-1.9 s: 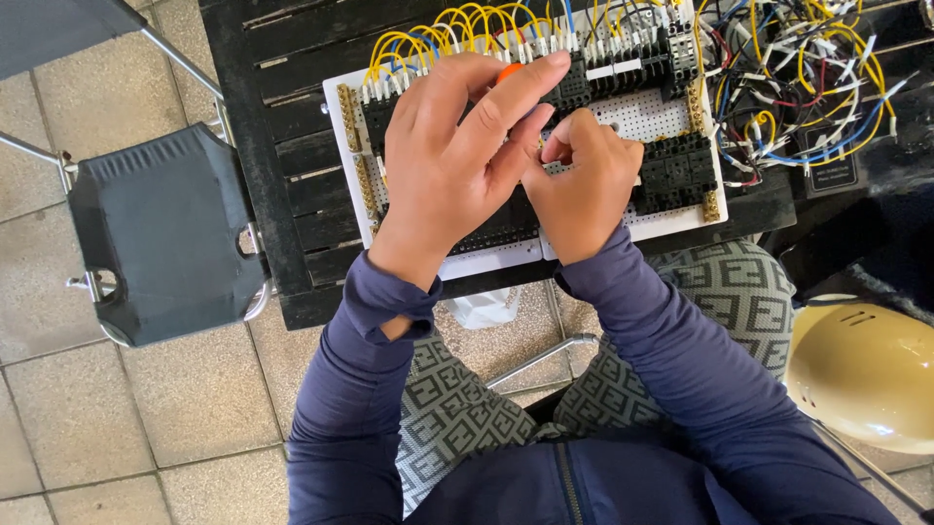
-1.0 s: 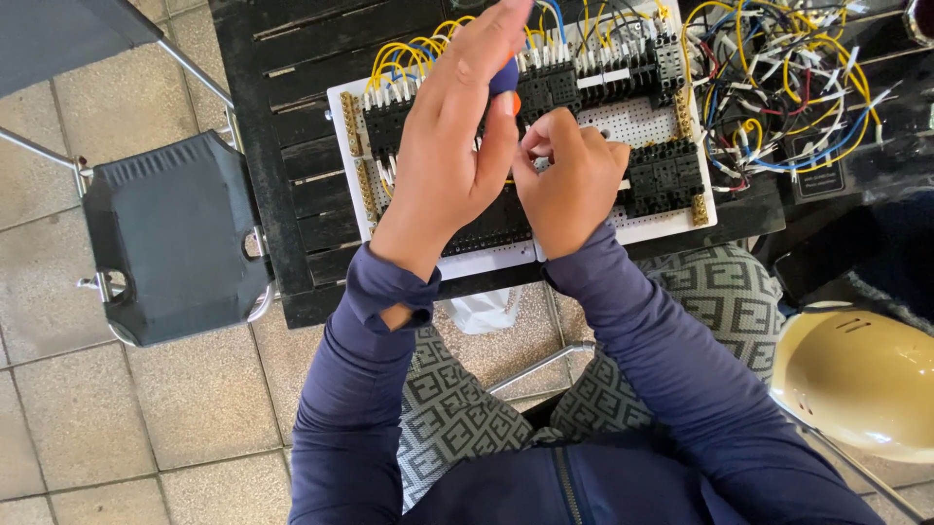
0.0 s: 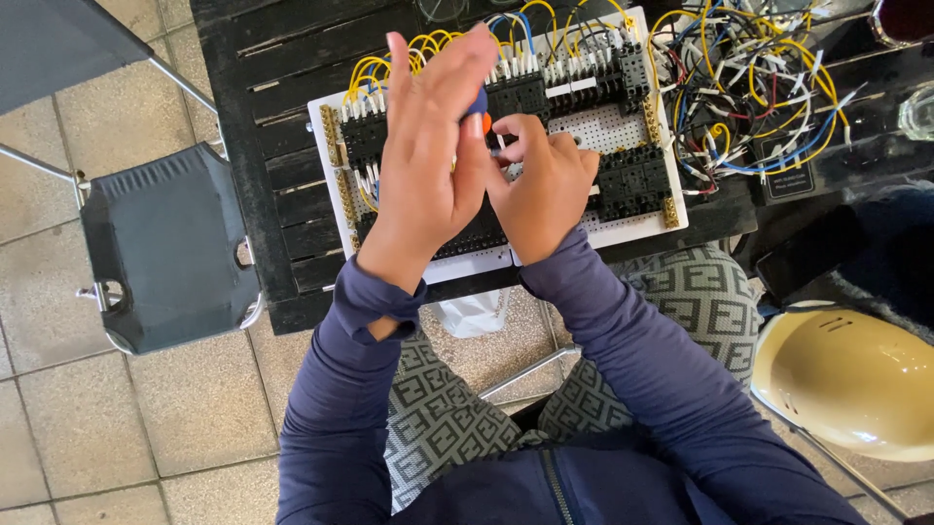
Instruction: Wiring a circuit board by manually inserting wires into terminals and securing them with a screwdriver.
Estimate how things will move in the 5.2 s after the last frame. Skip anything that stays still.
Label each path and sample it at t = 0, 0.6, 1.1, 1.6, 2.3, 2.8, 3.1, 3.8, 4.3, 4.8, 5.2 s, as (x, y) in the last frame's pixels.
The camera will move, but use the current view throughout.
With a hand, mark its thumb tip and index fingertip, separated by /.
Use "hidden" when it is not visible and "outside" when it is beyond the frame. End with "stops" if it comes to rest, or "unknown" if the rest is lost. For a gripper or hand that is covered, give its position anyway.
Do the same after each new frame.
orange and blue screwdriver: (480, 117) (473, 121) (463, 124) (355, 117) (377, 126) (403, 128) (436, 116) (438, 97) (438, 107) stops
short yellow wire with white ends: (502, 146) (502, 148) (493, 181) stops
short black wire with white ends: hidden hidden hidden hidden outside (625, 49) (494, 158) (493, 160) (482, 158) hidden hidden
left hand: (471, 114)/(490, 61) (493, 112)/(489, 68) (457, 121)/(457, 82) (279, 106)/(247, 73) (323, 126)/(272, 84) (370, 130)/(337, 78) (436, 109)/(446, 62) (459, 90)/outside (480, 84)/(452, 25) (468, 79)/(444, 20) (465, 79)/(442, 23)
right hand: (482, 139)/(499, 139) (495, 152)/(499, 133) (518, 130)/(519, 124) (760, 51)/(739, 19) outside (634, 29)/(617, 26) (490, 145)/(495, 154) (493, 154)/(491, 173) (495, 151)/(492, 181) (495, 157)/(494, 186) (497, 161)/(502, 190)

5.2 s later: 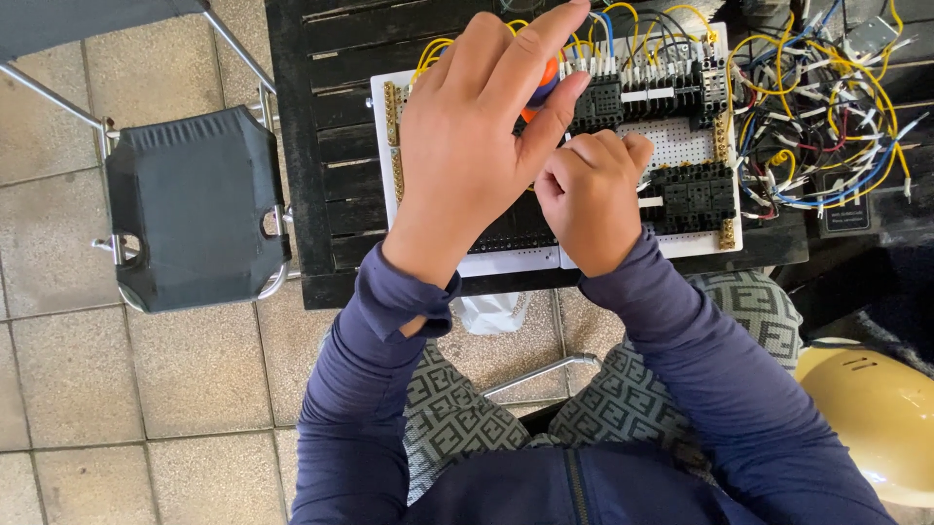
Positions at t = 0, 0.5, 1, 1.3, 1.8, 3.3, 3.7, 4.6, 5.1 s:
orange and blue screwdriver: (540, 93) (539, 96) (535, 95) (541, 95) (550, 97) (543, 76) (540, 73) (581, 93) (584, 98)
short black wire with white ends: hidden hidden (560, 178) (564, 178) (562, 174) (554, 168) (576, 165) (584, 177) (576, 164)
left hand: (578, 70)/(574, 8) (578, 70)/(574, 7) (575, 70)/(566, 8) (579, 68)/(572, 7) (587, 74)/(579, 12) (548, 74)/(571, 7) (555, 76)/(565, 6) (583, 95)/(622, 25) (579, 99)/(627, 34)
right hand: (563, 160)/(565, 190) (559, 159)/(561, 182) (550, 152)/(567, 179) (553, 152)/(557, 171) (548, 148)/(546, 164) (546, 149)/(553, 171) (602, 162)/(597, 159) (602, 148)/(599, 134) (577, 166)/(588, 181)

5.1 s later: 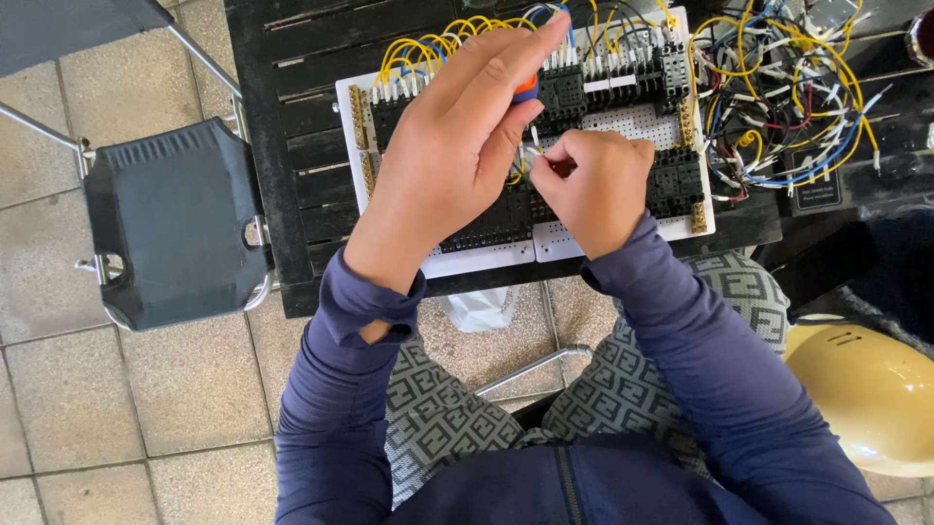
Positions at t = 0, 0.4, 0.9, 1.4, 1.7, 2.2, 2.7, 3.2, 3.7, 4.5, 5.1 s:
orange and blue screwdriver: (525, 92) (542, 101) (551, 96) (538, 101) (548, 90) (528, 112) (541, 91) (534, 98) (526, 98) (543, 107) (538, 105)
left hand: (524, 93)/(557, 26) (532, 107)/(579, 37) (552, 108)/(578, 10) (559, 84)/(554, 6) (570, 68)/(550, 48) (545, 90)/(548, 68) (574, 71)/(556, 40) (549, 86)/(538, 22) (539, 88)/(530, 1) (567, 90)/(560, 15) (566, 87)/(560, 22)

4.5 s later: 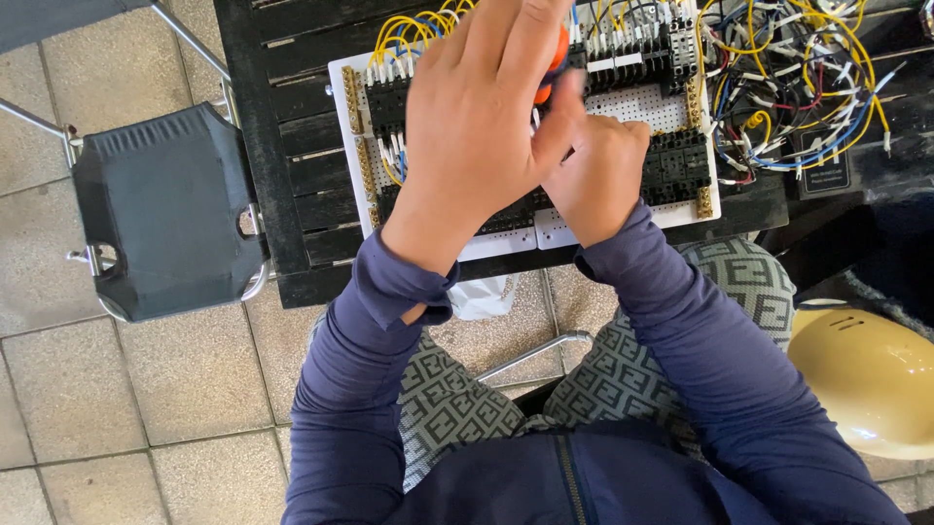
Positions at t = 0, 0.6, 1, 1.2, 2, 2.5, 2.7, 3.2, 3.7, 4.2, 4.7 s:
orange and blue screwdriver: (546, 88) (540, 85) (540, 89) (539, 86) (535, 89) (531, 82) (541, 65) (535, 79) (541, 66) (551, 68) (539, 90)
left hand: (571, 69)/outside (570, 66)/outside (574, 67)/(566, 1) (568, 57)/outside (555, 72)/outside (581, 61)/(546, 16) (567, 59)/outside (571, 64)/(550, 42) (552, 69)/outside (545, 82)/outside (568, 74)/outside
right hand: (551, 136)/(570, 164) (547, 136)/(568, 164) (552, 134)/(570, 166) (544, 137)/(567, 165) (544, 129)/(563, 159) (537, 132)/(557, 158) (542, 134)/(553, 156) (537, 134)/(556, 160) (545, 138)/(554, 150) (538, 138)/(557, 148) (551, 132)/(557, 137)

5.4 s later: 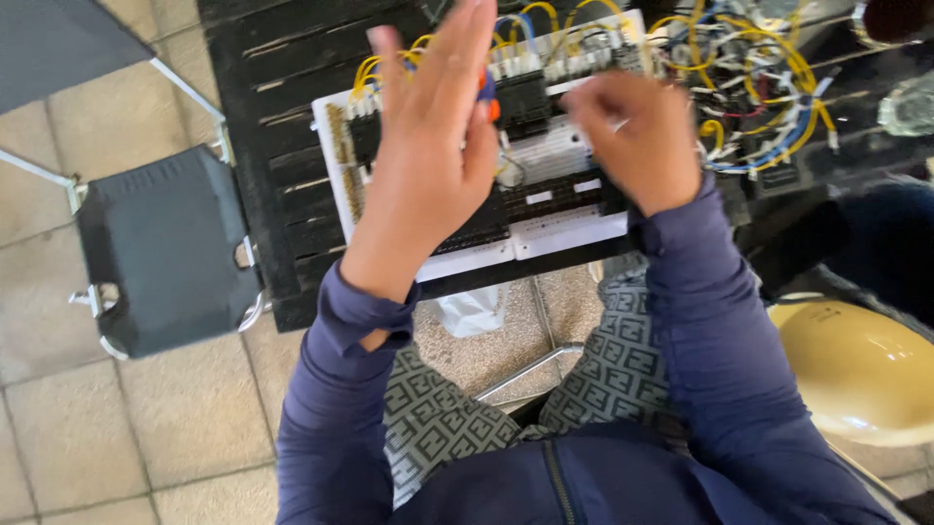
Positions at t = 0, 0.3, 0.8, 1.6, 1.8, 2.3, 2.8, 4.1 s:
orange and blue screwdriver: (489, 105) (502, 107) (502, 107) (448, 81) (448, 82) (466, 81) (462, 91) (454, 87)
short dark wire with white ends: hidden hidden (715, 56) (514, 162) stops
left hand: (481, 101)/(495, 8) (490, 101)/(530, 33) (493, 92)/(503, 15) (452, 73)/(448, 24) (455, 73)/(450, 22) (486, 70)/(490, 28) (499, 72)/(463, 9) (469, 83)/(445, 2)
right hand: (581, 94)/(573, 101) (805, 14)/(789, 6) (693, 49)/(691, 53) (497, 151)/(501, 159) stops

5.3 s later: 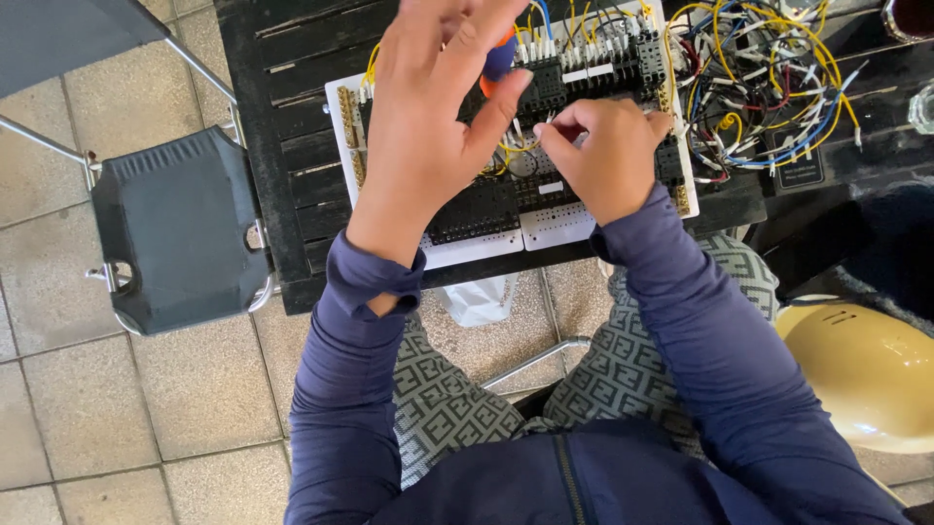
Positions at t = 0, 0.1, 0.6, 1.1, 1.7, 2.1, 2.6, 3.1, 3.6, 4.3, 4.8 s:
orange and blue screwdriver: (495, 76) (499, 59) (500, 52) (510, 55) (508, 56) (509, 60) (501, 53) (498, 62) (520, 67) (525, 71) (526, 73)
short dark wire with white ends: (543, 134) (541, 134) (531, 140) (528, 142) (520, 139) (519, 138) (517, 136) (518, 137) (521, 142) (527, 147) (532, 152)
left hand: (496, 59)/outside (501, 59)/(525, 4) (499, 56)/outside (508, 58)/(541, 1) (501, 55)/(540, 1) (502, 57)/(540, 7) (495, 54)/outside (503, 61)/(517, 9) (526, 68)/(543, 13) (550, 63)/(562, 13) (514, 61)/outside
right hand: (540, 125)/(556, 146) (536, 130)/(549, 147) (531, 139)/(534, 163) (529, 145)/(538, 162) (530, 145)/(544, 162) (529, 138)/(545, 159) (531, 140)/(549, 161) (534, 139)/(549, 158) (534, 137)/(545, 154) (538, 136)/(549, 154) (600, 69)/(596, 88)

